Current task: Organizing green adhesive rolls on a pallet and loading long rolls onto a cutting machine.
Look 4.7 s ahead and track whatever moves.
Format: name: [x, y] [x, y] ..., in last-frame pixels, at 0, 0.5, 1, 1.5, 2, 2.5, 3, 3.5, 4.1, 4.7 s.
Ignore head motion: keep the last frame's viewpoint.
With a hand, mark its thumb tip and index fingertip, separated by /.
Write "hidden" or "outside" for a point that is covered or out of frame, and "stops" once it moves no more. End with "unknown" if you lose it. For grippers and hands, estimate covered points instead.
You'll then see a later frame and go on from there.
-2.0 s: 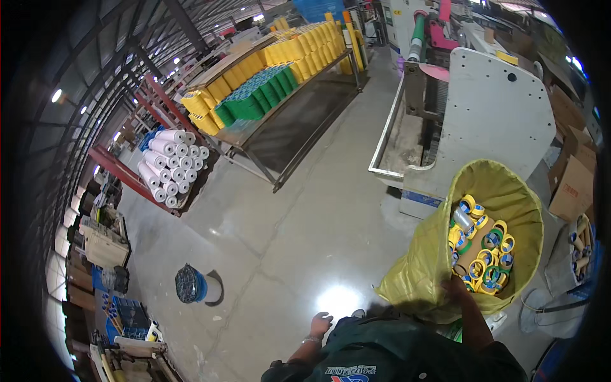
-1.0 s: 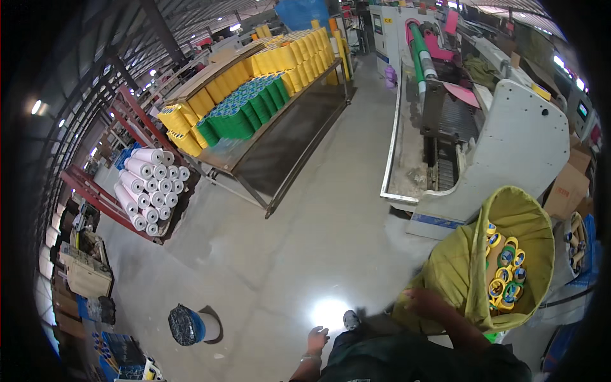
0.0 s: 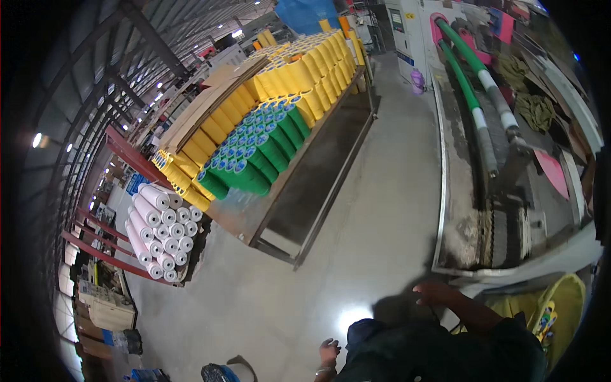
pale yellow paper note: hidden [295, 54] [295, 54] [295, 54] [295, 54] [288, 56] [272, 73] [283, 63] [289, 59] [289, 59]
orange tape roll: hidden [297, 55] [297, 55] [297, 55] [297, 55] [295, 55] [299, 48] [299, 39] [296, 52] [297, 54]
left hand: [338, 343]/[334, 338] [319, 272]/[316, 271] [323, 184]/[319, 181] [293, 108]/[285, 103] [289, 65]/[283, 58] [284, 57]/[283, 56] [270, 82]/[267, 84] [281, 70]/[278, 70] [290, 64]/[287, 66] [285, 159]/[287, 160]
right hand: [417, 304]/[415, 290] [421, 261]/[422, 263] [412, 215]/[412, 212] [362, 108]/[362, 103] [306, 60]/[302, 54] [304, 57]/[301, 55] [305, 50]/[303, 49] [305, 43]/[304, 40] [304, 54]/[301, 52] [307, 64]/[305, 64]

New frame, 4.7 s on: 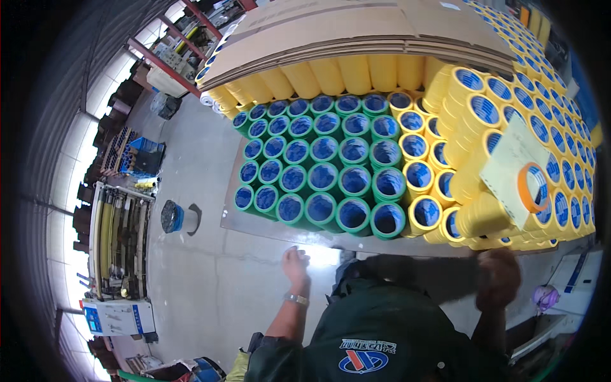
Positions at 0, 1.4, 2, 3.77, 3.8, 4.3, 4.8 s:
stack of green tape rolls: [248, 202] [251, 221] [272, 121] [345, 82] [345, 82] [340, 81] [335, 81]
left hand: [293, 247]/[296, 247] [257, 220]/[261, 221] [268, 147]/[276, 140] [286, 39]/[296, 36] [286, 36]/[296, 34] [289, 43]/[299, 43] [291, 41]/[302, 45]
right hand: [484, 270]/[485, 263] [253, 237]/[255, 233] [278, 146]/[271, 137] [362, 95]/[364, 88] [363, 95]/[365, 89] [362, 95]/[362, 87] [360, 90]/[360, 86]

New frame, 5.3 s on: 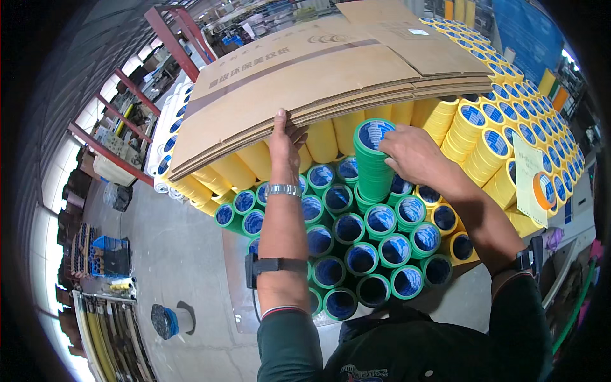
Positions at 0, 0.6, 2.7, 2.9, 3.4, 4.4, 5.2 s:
stack of green tape rolls: [374, 159] [376, 157] [364, 152] [362, 152] [359, 154] [358, 147] [362, 143]
left hand: [278, 110]/[289, 112] [306, 139]/[311, 137] [374, 190]/[357, 164] [373, 191]/[356, 165] [373, 191]/[356, 165] [371, 185]/[355, 163] [279, 222]/[262, 207]
right hand: [391, 158]/[390, 153] [392, 159]/[391, 154] [373, 101]/[375, 109] [377, 93]/[379, 100] [379, 99]/[378, 105] [370, 116]/[365, 125] [367, 143]/[364, 121]

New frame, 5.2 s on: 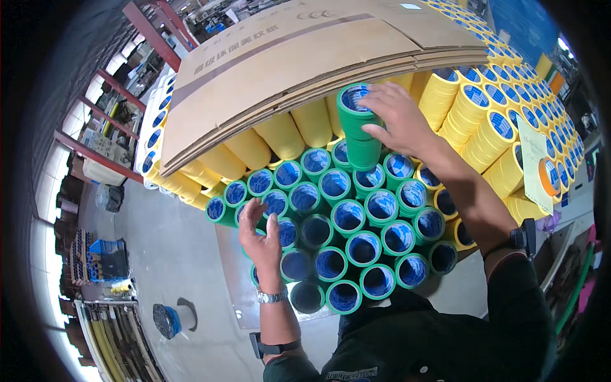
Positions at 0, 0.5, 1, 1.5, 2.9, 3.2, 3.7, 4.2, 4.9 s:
stack of flattened cardboard boxes: [310, 55] [304, 57] [310, 52] [312, 50] [296, 61] stops
stack of green tape rolls: [257, 275] [257, 275] [257, 275] [257, 275] [257, 275] [257, 275] [284, 268] [288, 282] [239, 246]
left hand: [274, 216]/[256, 200] [293, 98]/[304, 99] [283, 91]/[292, 88] [289, 90]/[300, 102] [356, 171]/[340, 141] [219, 264]/[207, 257] [275, 283]/[280, 277] [277, 272]/[287, 271] [211, 280]/[224, 267]
right hand: [367, 126]/[363, 102] [364, 124]/[368, 116] [366, 126]/[367, 117] [365, 126]/[372, 121] [370, 118]/[369, 107] [349, 199]/[334, 180] [285, 292]/[274, 283] [287, 300]/[288, 297] [249, 294]/[244, 284]

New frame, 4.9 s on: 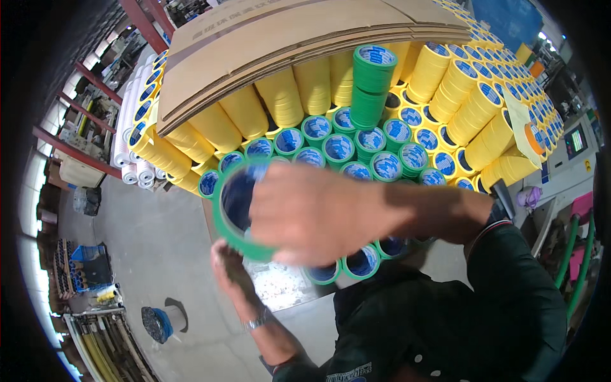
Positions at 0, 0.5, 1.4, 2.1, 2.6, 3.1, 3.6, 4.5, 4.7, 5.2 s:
stack of green tape rolls: [248, 210] [381, 108] [389, 110] stops
stack of green tape rolls: [261, 217] [261, 217] [261, 217] [269, 221] [265, 241] [289, 172] [417, 139] stops
left hand: [214, 258]/[227, 242] [361, 139]/[359, 128] [241, 248]/[225, 239] [266, 223]/[270, 219] [250, 240]/[263, 232] [227, 215]/[234, 205] [372, 162]/[369, 154] [241, 204]/[235, 193] [226, 228]/[226, 221] [249, 205]/[260, 197]
right hand: [281, 250]/[275, 237] [404, 112]/[401, 98] [397, 112]/[392, 85] [274, 238]/[274, 236] [276, 256]/[276, 252] [327, 195]/[324, 194] [440, 152]/[439, 143] [397, 184]/[389, 154] [313, 214]/[294, 193] [245, 205]/[245, 198]

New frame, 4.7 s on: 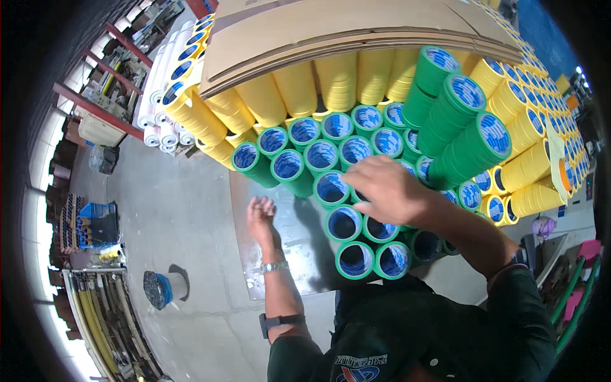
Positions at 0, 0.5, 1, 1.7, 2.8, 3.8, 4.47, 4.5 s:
stack of green tape rolls: [293, 172] [293, 168] [303, 192] [346, 171] [485, 188] stops
stack of green tape rolls: [254, 165] [254, 165] [254, 165] [254, 165] [254, 165] [261, 162] [259, 180] [257, 182]
left hand: [256, 204]/[256, 197] [281, 183]/[293, 177] [290, 186]/[295, 186] [286, 195]/[293, 195] [444, 204]/[441, 188] [244, 175]/[254, 172] [244, 179]/[262, 174] [242, 180]/[261, 174]
right hand: [363, 206]/[349, 181] [282, 183]/[282, 176] [294, 210]/[293, 204] [364, 233]/[370, 213] [496, 213]/[503, 199] [269, 198]/[255, 175] [260, 195]/[262, 193] [260, 196]/[261, 195]

